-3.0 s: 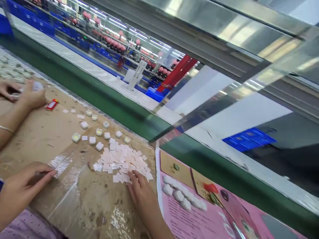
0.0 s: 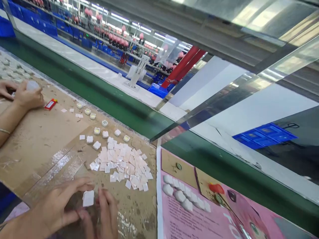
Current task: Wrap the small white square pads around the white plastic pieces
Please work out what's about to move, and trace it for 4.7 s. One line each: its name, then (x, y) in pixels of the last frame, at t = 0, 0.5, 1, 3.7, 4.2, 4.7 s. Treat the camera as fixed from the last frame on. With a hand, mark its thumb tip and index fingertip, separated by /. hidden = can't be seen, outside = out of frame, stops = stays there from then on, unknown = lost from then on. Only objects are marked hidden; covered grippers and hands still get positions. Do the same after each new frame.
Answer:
white plastic piece with pad: (88, 198) (84, 205) (81, 210) (75, 220) (75, 221) (77, 222)
left hand: (80, 200)/(88, 181) (70, 210)/(86, 194) (72, 214)/(86, 203) unknown

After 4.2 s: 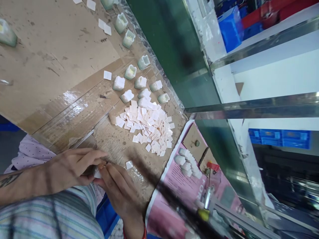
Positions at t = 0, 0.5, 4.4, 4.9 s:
white plastic piece with yellow center: (6, 33) (6, 33) (6, 33) outside

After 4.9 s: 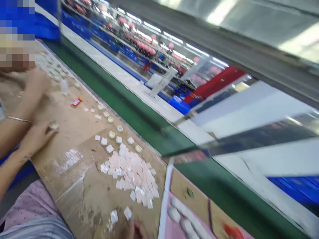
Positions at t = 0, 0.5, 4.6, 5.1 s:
white plastic piece with yellow center: (53, 126) hidden (101, 207) (102, 204)
small white square pad: (114, 216) (114, 216) (100, 211) (101, 206)

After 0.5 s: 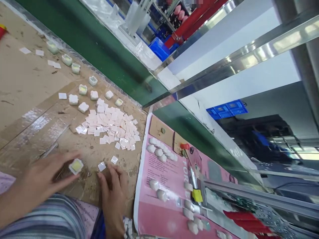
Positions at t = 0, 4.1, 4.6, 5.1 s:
small white square pad: (102, 166) (86, 171) (87, 166) (85, 169)

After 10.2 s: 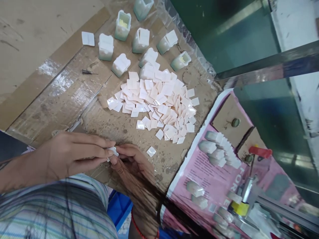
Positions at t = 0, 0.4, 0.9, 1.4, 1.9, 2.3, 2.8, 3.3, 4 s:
left hand: (103, 155)/(112, 158) (107, 156)/(114, 158) (107, 157)/(112, 157) (104, 157)/(108, 157) (106, 158)/(108, 158) (106, 158)/(109, 158) (104, 157)/(107, 158) (87, 162)/(108, 157) (89, 157)/(108, 155)
right hand: (107, 157)/(114, 148) (106, 157)/(115, 149) (107, 160)/(115, 148) (102, 164)/(113, 157) (104, 167)/(109, 157) (106, 162)/(114, 158) (107, 159)/(110, 160) (109, 161)/(109, 157) (110, 166)/(109, 153)

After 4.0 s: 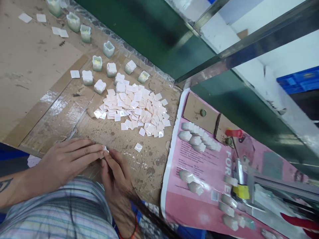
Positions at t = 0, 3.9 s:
white plastic piece with pad: (88, 77) (81, 158)
left hand: (87, 158)/(102, 155) (79, 158)/(88, 151)
right hand: (105, 164)/(102, 152) (80, 161)/(87, 153)

